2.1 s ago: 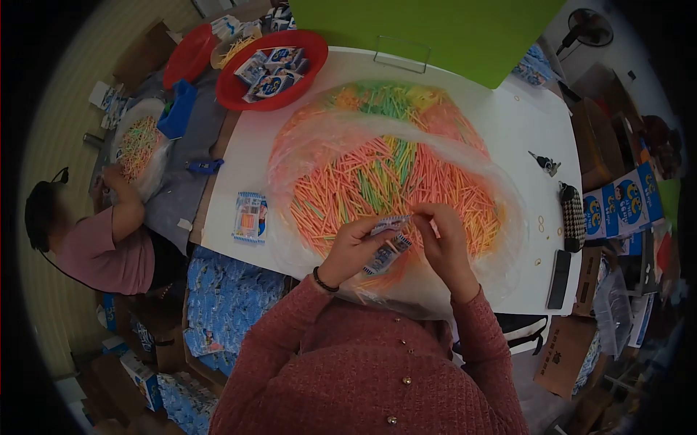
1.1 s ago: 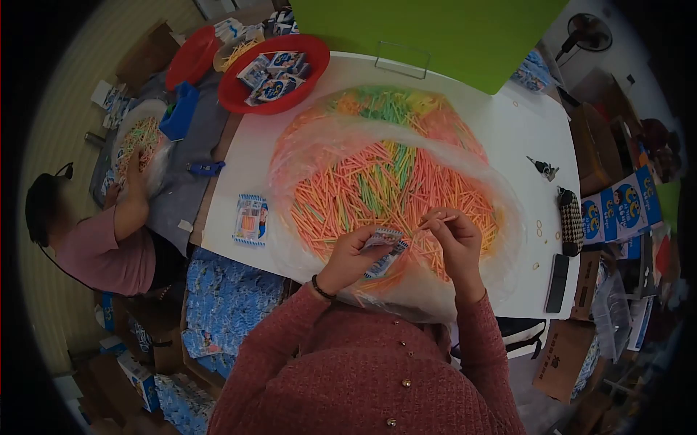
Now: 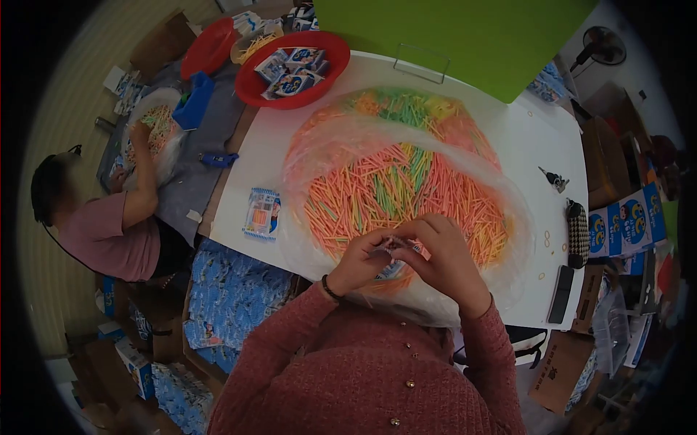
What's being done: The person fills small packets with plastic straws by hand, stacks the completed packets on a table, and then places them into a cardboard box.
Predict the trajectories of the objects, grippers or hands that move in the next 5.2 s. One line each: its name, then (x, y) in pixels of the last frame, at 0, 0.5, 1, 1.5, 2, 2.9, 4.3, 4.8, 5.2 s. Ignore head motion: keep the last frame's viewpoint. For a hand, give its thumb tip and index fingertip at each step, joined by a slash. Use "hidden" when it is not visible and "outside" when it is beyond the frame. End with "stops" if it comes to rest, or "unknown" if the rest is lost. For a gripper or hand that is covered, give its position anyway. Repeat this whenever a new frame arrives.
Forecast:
small blue and white packet: (390, 246) (386, 238) (272, 210) (276, 203) stops
small blue and white packet: (390, 270) (390, 270) (390, 270) (393, 250) (386, 247) (383, 239) (402, 256) (403, 246) (405, 245)
small bunch of pink straws: hidden hidden hidden hidden (443, 179) (465, 209) (432, 235) (445, 227) (450, 232)
left hand: (397, 254)/(404, 231) (395, 251)/(397, 213) (269, 194)/(265, 180) (381, 252)/(382, 243) (377, 240)/(386, 232) (381, 227)/(395, 226) (395, 262)/(406, 243) (399, 252)/(407, 252) (394, 257)/(407, 248)
right hand: (403, 254)/(405, 240) (411, 240)/(412, 234) (450, 242)/(451, 234) (476, 242)/(475, 238) (441, 174)/(455, 175) (457, 211)/(453, 198) (422, 243)/(410, 257) (432, 230)/(419, 235) (454, 227)/(438, 227)

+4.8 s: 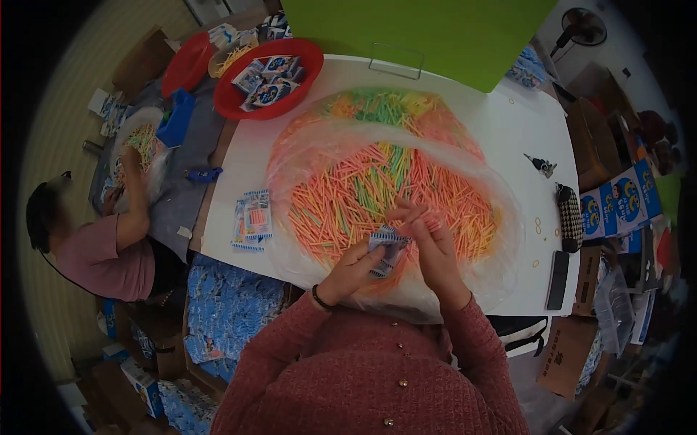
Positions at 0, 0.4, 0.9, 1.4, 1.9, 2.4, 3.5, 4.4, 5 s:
small blue and white packet: (386, 246) (387, 245) (385, 252) (382, 249) (382, 257) (383, 271) (378, 261) (388, 260) (392, 249)
small bunch of pink straws: (425, 224) (429, 229) (408, 234) (413, 234) (415, 236) (411, 234) (436, 215) (414, 240) (408, 237)
left hand: (383, 253)/(391, 251) (380, 257)/(391, 248) (383, 259)/(394, 245) (388, 252)/(394, 246) (386, 257)/(392, 249) (387, 257)/(400, 260) (375, 256)/(386, 251) (384, 272)/(392, 253) (382, 244)/(389, 219)
right hand: (412, 229)/(399, 235) (433, 224)/(417, 225) (393, 246)/(387, 252) (412, 229)/(396, 232) (413, 231)/(399, 221) (400, 237)/(393, 237) (425, 222)/(419, 213) (406, 240)/(399, 242) (402, 238)/(393, 240)

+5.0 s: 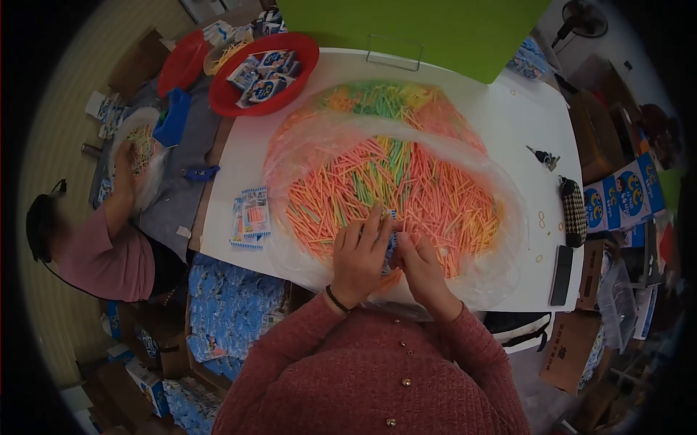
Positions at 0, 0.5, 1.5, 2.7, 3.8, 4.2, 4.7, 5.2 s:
small blue and white packet: (391, 247) (383, 263) (393, 248) (388, 252) (391, 253) (391, 262) stops
small bunch of pink straws: (408, 234) (417, 233) (433, 228) (426, 235) (455, 207) (450, 234) (438, 231) (420, 244)
left hand: (381, 241)/(388, 215) (384, 245)/(380, 211) (385, 264)/(391, 257) (381, 259)/(389, 249) (383, 240)/(396, 237) (391, 261)/(400, 254) (387, 265)/(398, 255) (387, 249)/(386, 228)
right hand: (402, 234)/(393, 237) (412, 243)/(414, 240) (435, 218)/(416, 225) (429, 224)/(412, 225) (458, 201)/(446, 201) (459, 227)/(441, 229) (444, 218)/(431, 233) (404, 244)/(401, 247)

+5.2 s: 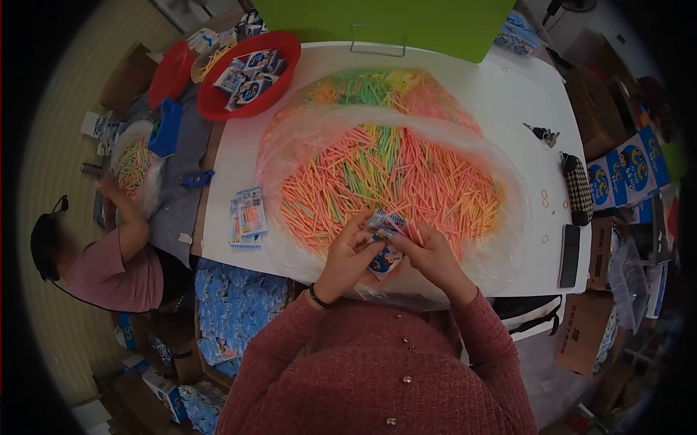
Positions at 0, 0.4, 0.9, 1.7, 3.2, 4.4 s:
small blue and white packet: (383, 253) (387, 250) (379, 248) (386, 254) (379, 238) (300, 218)
small bunch of pink straws: (414, 232) (415, 227) (439, 217) (424, 233) hidden hidden
left hand: (380, 239)/(380, 218) (396, 259)/(388, 236) (379, 246)/(391, 237) (376, 253)/(392, 239) (385, 249)/(379, 198) (293, 217)/(287, 195)
right hand: (397, 233)/(395, 236) (411, 223)/(402, 228) (439, 215)/(421, 210) (429, 232)/(419, 234) (389, 234)/(387, 225) (434, 230)/(438, 197)

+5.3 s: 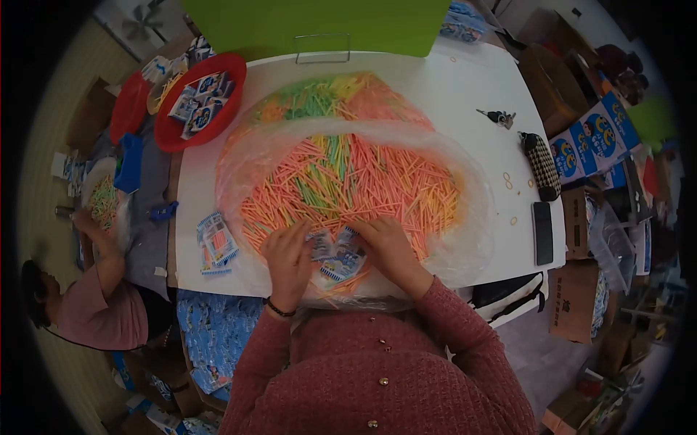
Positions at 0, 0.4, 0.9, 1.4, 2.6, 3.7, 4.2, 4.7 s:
small blue and white packet: (319, 246) (317, 258) (325, 260) (309, 248) (331, 245) (328, 225) (319, 236) (263, 250)
small bunch of pink straws: hidden hidden (390, 180) (411, 172) (397, 191) (338, 207) hidden hidden
left hand: (309, 244)/(310, 226) (312, 243)/(312, 234) (319, 245)/(337, 235) (308, 235)/(320, 228) (332, 245)/(341, 233) (332, 229)/(333, 202) (332, 243)/(327, 216) (266, 245)/(256, 221)
right hand: (356, 244)/(355, 226) (404, 190)/(419, 183) (387, 195)/(393, 194) (405, 175)/(402, 174) (399, 188)/(391, 185) (350, 227)/(347, 207) (341, 231)/(341, 222) (380, 201)/(374, 197)

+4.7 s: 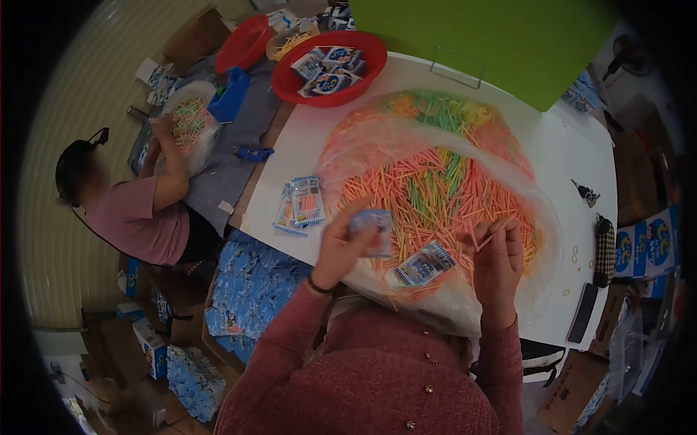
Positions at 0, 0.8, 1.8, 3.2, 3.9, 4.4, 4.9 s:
small blue and white packet: (371, 232) (318, 200) stops
small blue and white packet: (424, 264) (431, 257) (427, 249) (437, 248) (439, 248) (434, 250) (435, 253)
small bunch of pink straws: hidden (479, 209) (497, 217) (484, 235) (483, 237) (475, 243) (479, 243)
left hand: (372, 228)/(371, 202) (423, 254)/(424, 241) (426, 241)/(436, 230) (436, 257)/(444, 250) (435, 261)/(442, 257) stops
right hand: (499, 233)/(494, 227) (461, 221)/(480, 212) (498, 210)/(495, 202) (483, 234)/(477, 234) (487, 230)/(482, 231) (476, 236)/(470, 237) (479, 237)/(473, 237)

